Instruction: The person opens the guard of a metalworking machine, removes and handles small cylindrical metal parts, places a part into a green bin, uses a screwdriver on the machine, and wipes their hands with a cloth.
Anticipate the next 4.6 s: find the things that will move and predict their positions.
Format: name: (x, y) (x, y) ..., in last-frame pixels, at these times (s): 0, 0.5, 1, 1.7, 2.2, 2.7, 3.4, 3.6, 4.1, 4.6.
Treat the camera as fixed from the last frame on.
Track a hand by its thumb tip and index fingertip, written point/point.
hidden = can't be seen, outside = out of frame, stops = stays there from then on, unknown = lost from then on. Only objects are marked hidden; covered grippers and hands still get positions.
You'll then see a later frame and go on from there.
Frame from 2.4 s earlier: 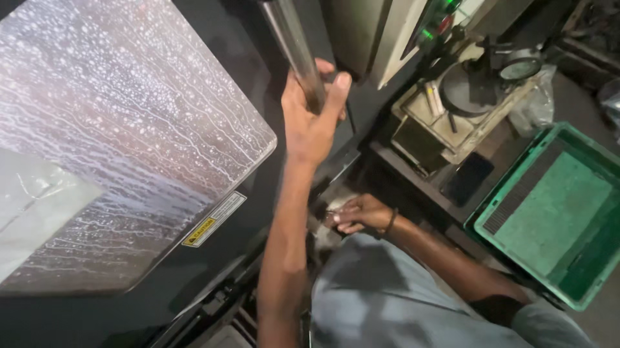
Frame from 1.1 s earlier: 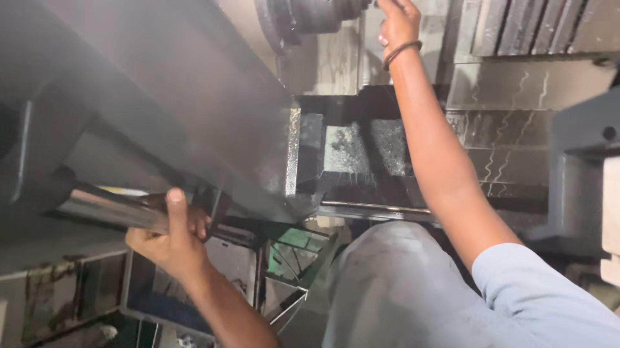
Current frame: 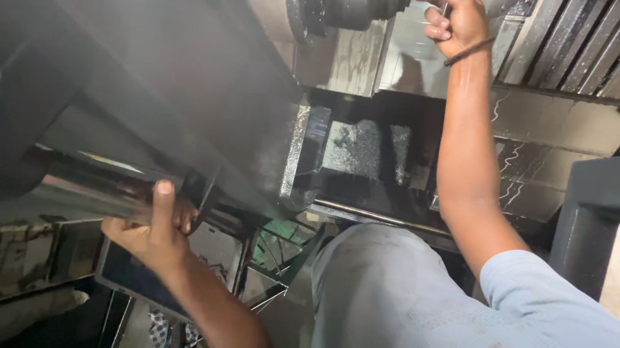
dark sliding machine guard door with window and bar handle: (121, 121) (118, 119) (158, 84) (365, 135) (374, 135) (288, 163) hidden hidden hidden hidden
blue and beige checkered cloth: (161, 327) (161, 327) (161, 327) (161, 327) (161, 327) (161, 327) (161, 327) (161, 327) (161, 327) (186, 341)
left hand: (163, 181)/(157, 194) (162, 183)/(154, 198) (225, 198)/(230, 218) (583, 304)/(558, 287) (619, 297)/(594, 268) (347, 316)/(343, 303) outside outside (201, 341)/(190, 342) outside/(181, 343)
right hand: outside/(450, 0) outside/(407, 9) outside/(408, 3) outside/(616, 342) outside (390, 295)/(393, 288) (219, 268)/(216, 260) (194, 293)/(192, 288) (230, 291)/(221, 278) (220, 300)/(216, 298)

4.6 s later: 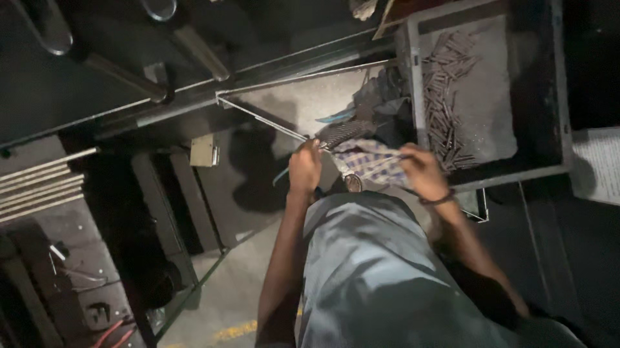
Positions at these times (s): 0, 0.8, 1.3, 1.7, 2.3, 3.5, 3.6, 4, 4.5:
blue and beige checkered cloth: (370, 161) (384, 233) (304, 209) (295, 214) (298, 224) (316, 207) (325, 204) (306, 214) (332, 198)
left hand: (317, 145)/(318, 147) (415, 271)/(383, 193) (330, 198)/(318, 186) (294, 187)/(299, 185) (244, 203)/(266, 190) (301, 213)/(275, 170) (310, 203)/(288, 165) (280, 180)/(292, 162) (307, 185)/(349, 174)
right hand: (406, 163)/(401, 156) (390, 220)/(361, 212) (322, 224)/(315, 200) (317, 228)/(302, 204) (370, 203)/(331, 173) (344, 195)/(343, 179) (346, 188)/(347, 174) (347, 240)/(319, 201) (355, 194)/(338, 149)

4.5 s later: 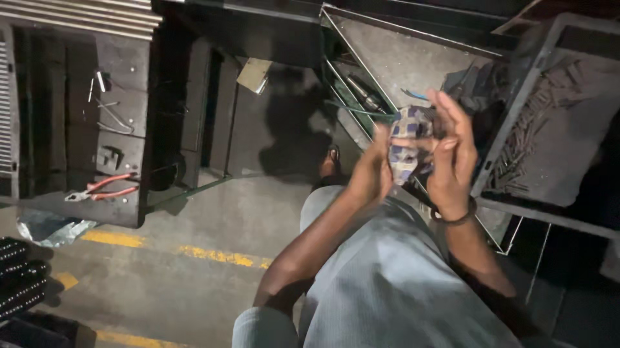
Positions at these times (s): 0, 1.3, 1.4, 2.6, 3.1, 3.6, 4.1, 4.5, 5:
blue and beige checkered cloth: (411, 143) (319, 132) (305, 127) (344, 178) (349, 141) (364, 153) (386, 186) (380, 188) (357, 149)
left hand: (376, 129)/(421, 139) (294, 127)/(307, 120) (286, 123)/(300, 112) (310, 183)/(317, 188) (307, 58)/(303, 51) (333, 109)/(325, 99) (367, 156)/(352, 178) (370, 164)/(390, 192) (372, 156)/(352, 169)
right hand: (449, 142)/(440, 100) (486, 134)/(428, 106) (490, 143)/(425, 113) (373, 175)/(360, 143) (375, 215)/(368, 209) (392, 184)/(412, 140) (499, 183)/(420, 149) (503, 191)/(407, 175) (435, 235)/(372, 175)

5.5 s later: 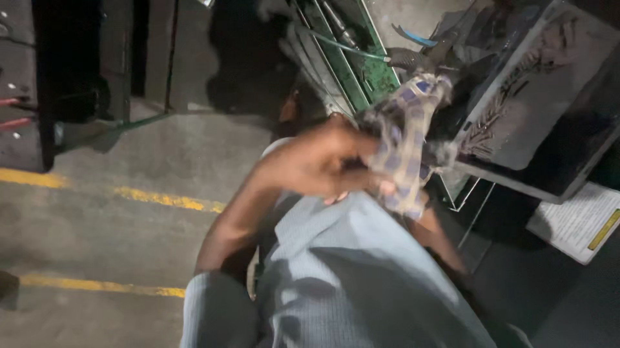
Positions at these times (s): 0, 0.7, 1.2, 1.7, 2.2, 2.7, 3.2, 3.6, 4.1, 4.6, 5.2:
blue and beige checkered cloth: (405, 140) (403, 158) (400, 147) (419, 135) (423, 166) (441, 150) (432, 135) (424, 124) (434, 116) (379, 131) (374, 141)
left hand: (379, 188)/(382, 168) (378, 138)/(408, 106) (370, 142)/(391, 125) (403, 148)/(390, 146) (382, 172)/(387, 151) (378, 173)/(383, 160) (372, 145)/(373, 143) (369, 143)/(366, 137) (373, 154)/(374, 148) (324, 133)/(354, 113) (330, 84)/(329, 83)
right hand: (443, 181)/(377, 119) (543, 172)/(419, 142) (544, 170)/(430, 144) (533, 187)/(432, 104) (582, 204)/(449, 125) (586, 222)/(500, 96) (551, 218)/(484, 83) (512, 216)/(455, 88) (584, 159)/(467, 60) (480, 131)/(393, 78) (394, 145)/(363, 120)

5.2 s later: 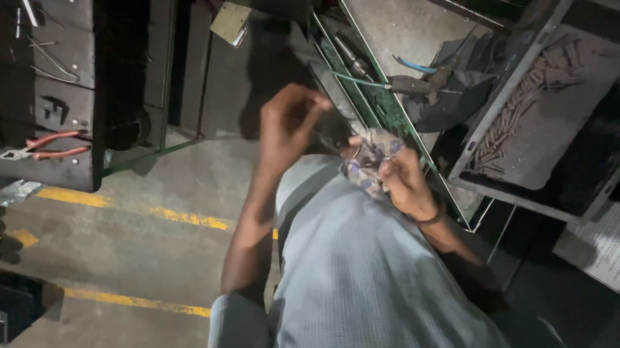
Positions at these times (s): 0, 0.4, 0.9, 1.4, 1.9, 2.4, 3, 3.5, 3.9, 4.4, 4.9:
blue and beige checkered cloth: (373, 162) (397, 178) (391, 159) (475, 44) (331, 145) (362, 126) (323, 99) (303, 131) (316, 114) (377, 100) (363, 116)
left hand: (329, 112)/(328, 111) (382, 152)/(390, 139) (388, 126)/(409, 130) (311, 144)/(326, 120) (332, 136)/(341, 132) (341, 85)/(368, 71) (322, 96)/(315, 84) (202, 112)/(195, 105) (150, 147)/(176, 135) (326, 59)/(359, 66) (338, 86)/(345, 101)
right hand: (390, 165)/(364, 142) (399, 174)/(387, 164) (403, 133)/(398, 127) (521, 8)/(493, 20) (358, 114)/(339, 131) (348, 148)/(357, 103) (339, 109)/(301, 85) (344, 90)/(320, 101) (381, 50)/(383, 30) (366, 106)/(357, 83) (376, 119)/(385, 112)

